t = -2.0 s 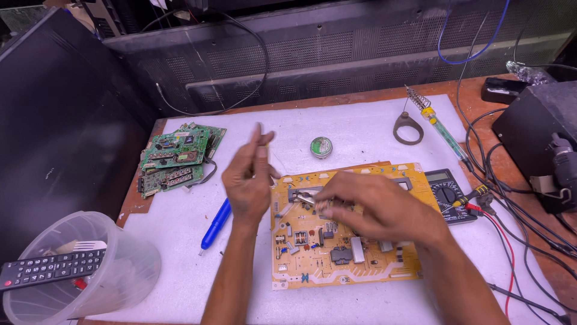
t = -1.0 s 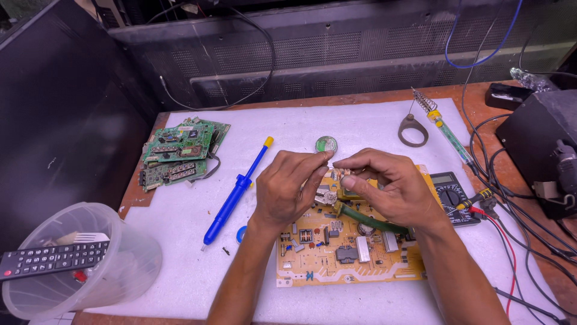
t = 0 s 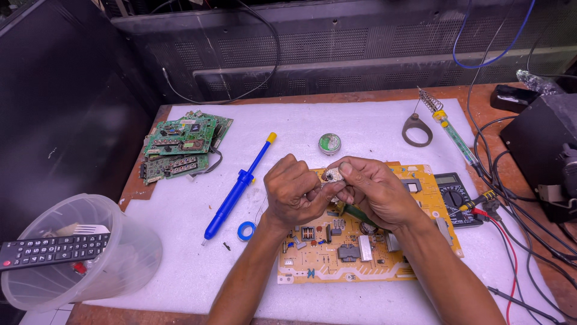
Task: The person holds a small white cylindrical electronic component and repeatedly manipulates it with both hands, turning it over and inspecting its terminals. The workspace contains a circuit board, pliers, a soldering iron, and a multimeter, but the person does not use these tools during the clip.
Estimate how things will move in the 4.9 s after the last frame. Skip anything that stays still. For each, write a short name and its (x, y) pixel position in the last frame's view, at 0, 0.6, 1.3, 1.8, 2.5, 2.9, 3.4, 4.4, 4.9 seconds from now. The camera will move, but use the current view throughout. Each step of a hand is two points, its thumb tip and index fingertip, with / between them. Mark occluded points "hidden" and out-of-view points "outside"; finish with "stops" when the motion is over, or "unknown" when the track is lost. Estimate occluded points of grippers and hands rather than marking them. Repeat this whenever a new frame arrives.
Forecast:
small white coil bobbin with copper wire: (333, 175) (335, 174) (330, 173) (345, 156) (340, 174) (343, 176) (353, 178) (369, 158) (354, 167)
left hand: (341, 182)/(309, 199) (322, 173)/(321, 174) (320, 169)/(316, 169) (331, 175)/(329, 178) (286, 164)/(318, 162) (313, 162)/(314, 127) (326, 170)/(331, 165) (346, 176)/(348, 141) (321, 175)/(326, 183)
right hand: (342, 166)/(324, 170) (341, 178)/(331, 159) (337, 179)/(326, 160) (347, 163)/(341, 143) (348, 182)/(334, 169) (349, 184)/(337, 163) (356, 186)/(345, 171) (368, 164)/(368, 150) (357, 174)/(350, 164)

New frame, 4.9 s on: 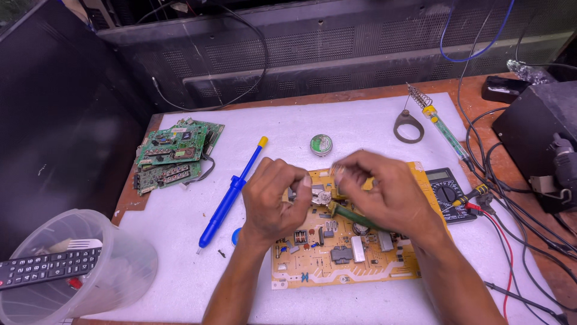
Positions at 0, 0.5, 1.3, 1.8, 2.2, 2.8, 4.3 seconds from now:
small white coil bobbin with copper wire: (338, 170) (358, 156) (363, 175) (371, 165) (365, 193) (394, 194) (347, 195)
left hand: (305, 180)/(311, 187) (289, 181)/(291, 196) (232, 157)/(230, 173) (214, 147)/(217, 162) (216, 153)/(243, 116) (303, 184)/(313, 190) (316, 222)/(324, 217)
right hand: (341, 177)/(333, 167) (358, 159)/(353, 150) (366, 185)/(365, 180) (372, 164)/(368, 162) (372, 195)/(362, 185) (397, 182)/(381, 201) (320, 222)/(336, 203)

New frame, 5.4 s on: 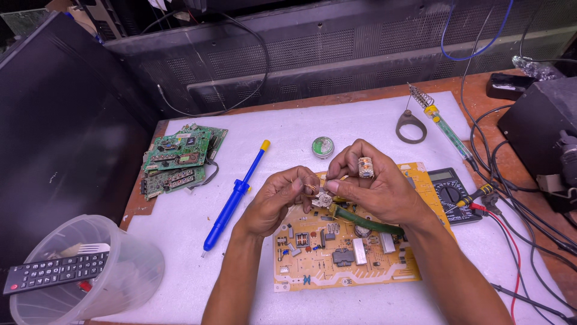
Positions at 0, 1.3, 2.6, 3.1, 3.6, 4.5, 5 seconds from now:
small white coil bobbin with copper wire: (365, 167) (404, 145) (364, 152) (344, 177) (335, 169) (333, 182) (327, 176)
left hand: (301, 177)/(308, 192) (328, 191)/(323, 189) (297, 209)/(308, 200) (316, 179)/(315, 155) (318, 175)/(312, 187) (305, 194)/(322, 165) (322, 198)/(314, 156)
right hand: (331, 185)/(352, 173) (418, 142)/(388, 145) (359, 162)/(362, 136) (340, 192)/(340, 168) (342, 165)/(331, 159) (335, 157)/(329, 194) (340, 158)/(321, 163)

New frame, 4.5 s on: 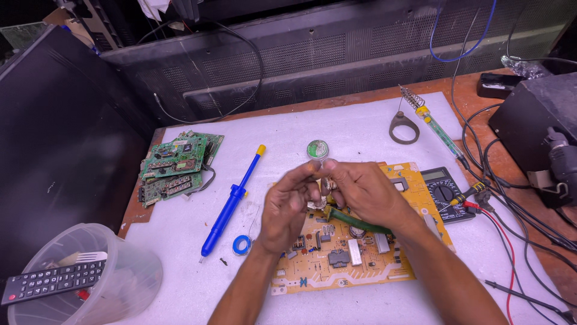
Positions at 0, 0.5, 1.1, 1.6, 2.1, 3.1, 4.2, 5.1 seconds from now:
left hand: (298, 197)/(314, 168) (315, 200)/(306, 159) (311, 181)/(311, 159) (313, 179)/(313, 179) (307, 181)/(306, 192) (298, 185)/(308, 184) (313, 183)/(316, 156) (319, 195)/(319, 206)
right hand: (326, 159)/(322, 196) (330, 161)/(314, 166) (334, 166)/(328, 187) (325, 188)/(320, 168) (327, 177)/(315, 151) (332, 161)/(323, 180) (324, 172)/(323, 182) (330, 161)/(336, 193)

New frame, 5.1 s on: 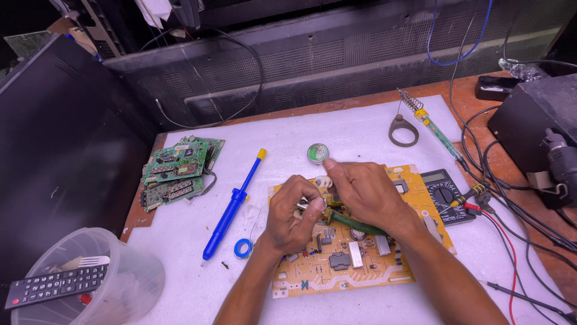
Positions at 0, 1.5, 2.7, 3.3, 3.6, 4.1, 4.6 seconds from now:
small white coil bobbin with copper wire: hidden (318, 179) (318, 172) (323, 187) (310, 168) (319, 176) (318, 190)
left hand: (318, 196)/(318, 207) (305, 190)/(305, 155) (307, 183)/(314, 186) (312, 188)/(318, 180) (294, 177)/(297, 153) (317, 185)/(316, 162) (323, 189)/(313, 195)
right hand: (329, 162)/(336, 195) (317, 186)/(316, 173) (331, 162)/(317, 156) (324, 169)/(335, 209) (313, 191)/(313, 146) (327, 166)/(332, 189) (325, 195)/(303, 174)

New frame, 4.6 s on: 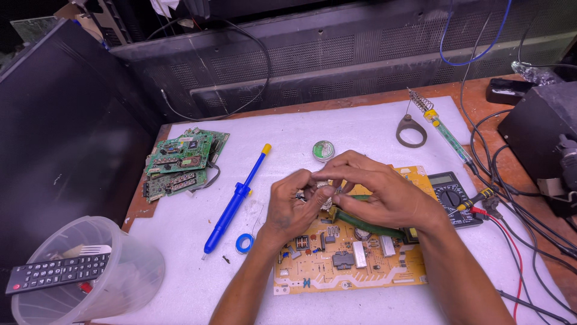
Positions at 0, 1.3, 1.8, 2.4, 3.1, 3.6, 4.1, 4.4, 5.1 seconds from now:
small white coil bobbin with copper wire: (326, 188) (333, 167) (341, 164) (332, 185) (322, 173) (332, 176) (328, 173) (332, 186) (329, 170)
left hand: (332, 188)/(321, 193) (321, 179)/(325, 184) (323, 188)/(324, 197) (289, 180)/(305, 172) (290, 173)/(294, 142) (321, 178)/(314, 184) (331, 189)/(317, 198) (333, 193)/(325, 191) (317, 181)/(317, 150)
right hand: (334, 194)/(313, 171) (336, 173)/(327, 158) (348, 149)/(339, 172) (332, 165)/(341, 198) (322, 184)/(316, 168) (335, 161)/(344, 212) (336, 164)/(335, 174) (336, 159)/(348, 194) (336, 167)/(325, 171)

